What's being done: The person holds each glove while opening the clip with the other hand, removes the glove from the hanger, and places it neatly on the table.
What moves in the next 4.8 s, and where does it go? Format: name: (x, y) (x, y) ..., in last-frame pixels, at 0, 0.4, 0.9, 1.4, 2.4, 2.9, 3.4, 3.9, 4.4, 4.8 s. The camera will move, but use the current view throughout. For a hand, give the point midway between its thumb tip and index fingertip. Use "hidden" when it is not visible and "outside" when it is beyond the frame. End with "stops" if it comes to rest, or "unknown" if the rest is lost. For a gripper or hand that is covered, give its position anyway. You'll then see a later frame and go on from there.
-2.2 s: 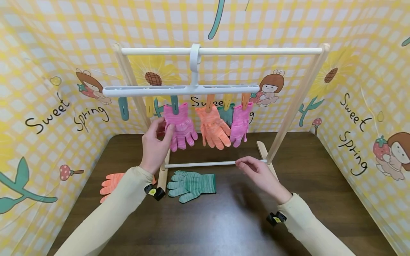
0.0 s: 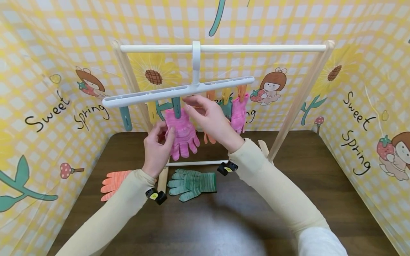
pink knit glove: (182, 133) (182, 135) (182, 135) (184, 136) (184, 143) (185, 146) (187, 148) (190, 152) (193, 154) (197, 156)
left hand: (168, 128) (168, 129) (168, 129) (169, 131) (171, 137) (173, 141) (174, 143) (178, 146) (182, 150) (186, 153)
right hand: (178, 103) (171, 103) (169, 101) (169, 101) (171, 100) (171, 101) (172, 102) (187, 115) (212, 129) (225, 136)

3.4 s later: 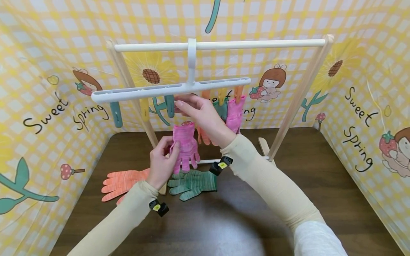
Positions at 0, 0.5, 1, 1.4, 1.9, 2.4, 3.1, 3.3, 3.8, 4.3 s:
pink knit glove: (186, 147) (188, 151) (192, 153) (196, 156) (199, 157) (203, 156) (211, 157) (216, 157) (228, 158) (235, 155)
left hand: (173, 142) (176, 146) (181, 149) (185, 152) (188, 152) (193, 152) (202, 153) (206, 154) (218, 156) (225, 153)
right hand: (170, 101) (185, 114) (210, 127) (224, 135) (235, 140) (245, 146) (256, 151) (259, 152) (261, 156) (263, 158)

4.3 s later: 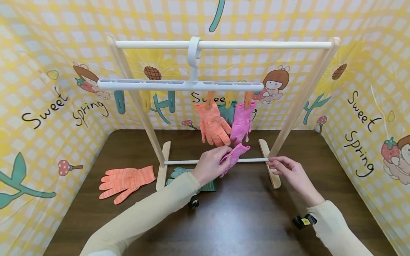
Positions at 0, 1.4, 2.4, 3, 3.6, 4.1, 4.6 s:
pink knit glove: (234, 156) (253, 161) (246, 178) (246, 180) (246, 182) stops
left hand: (225, 154) (240, 162) (245, 182) (245, 188) (244, 186) (244, 184) (240, 179)
right hand: (263, 160) (266, 163) (269, 167) (268, 169) (267, 171) (266, 171) (262, 170)

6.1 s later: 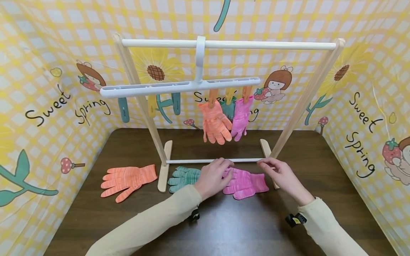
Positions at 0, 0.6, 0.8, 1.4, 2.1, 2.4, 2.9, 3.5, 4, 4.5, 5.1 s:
orange knit glove: (215, 122) (215, 122) (215, 122) (215, 122) (215, 122) (215, 122) (215, 121) (214, 121) (214, 122) (213, 127) (212, 132)
left hand: (226, 168) (215, 161) (211, 158) (199, 148) (196, 138) (196, 134) (197, 125) (199, 115) (201, 113) (200, 114) (198, 115)
right hand: (252, 163) (247, 160) (245, 159) (238, 154) (230, 143) (226, 137) (221, 123) (214, 102) (210, 97) (205, 97) (203, 97)

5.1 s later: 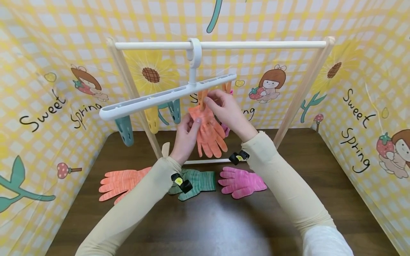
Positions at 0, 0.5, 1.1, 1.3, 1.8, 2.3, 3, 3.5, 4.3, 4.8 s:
orange knit glove: (208, 132) (207, 132) (206, 133) (206, 133) (205, 135) (203, 140) (194, 148) (190, 152) (169, 163) (159, 170)
left hand: (194, 116) (194, 116) (193, 117) (193, 118) (193, 121) (192, 127) (184, 135) (180, 140) (162, 150) (152, 161)
right hand: (198, 98) (195, 97) (196, 96) (196, 96) (197, 94) (198, 95) (202, 96) (204, 101) (220, 124) (229, 134)

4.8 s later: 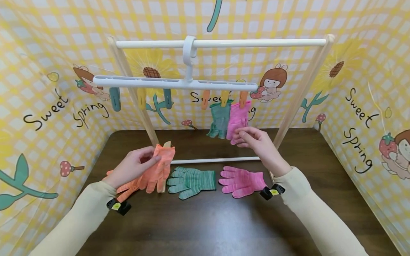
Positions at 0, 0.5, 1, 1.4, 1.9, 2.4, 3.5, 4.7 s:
orange knit glove: (159, 169) (147, 187) (137, 204) (131, 209) (135, 203) (135, 204) (146, 199) (146, 199)
left hand: (153, 160) (146, 176) (139, 193) (135, 196) (138, 192) (137, 191) (168, 169) (196, 128)
right hand: (229, 133) (232, 136) (231, 137) (232, 138) (232, 140) (230, 141) (226, 131) (220, 102)

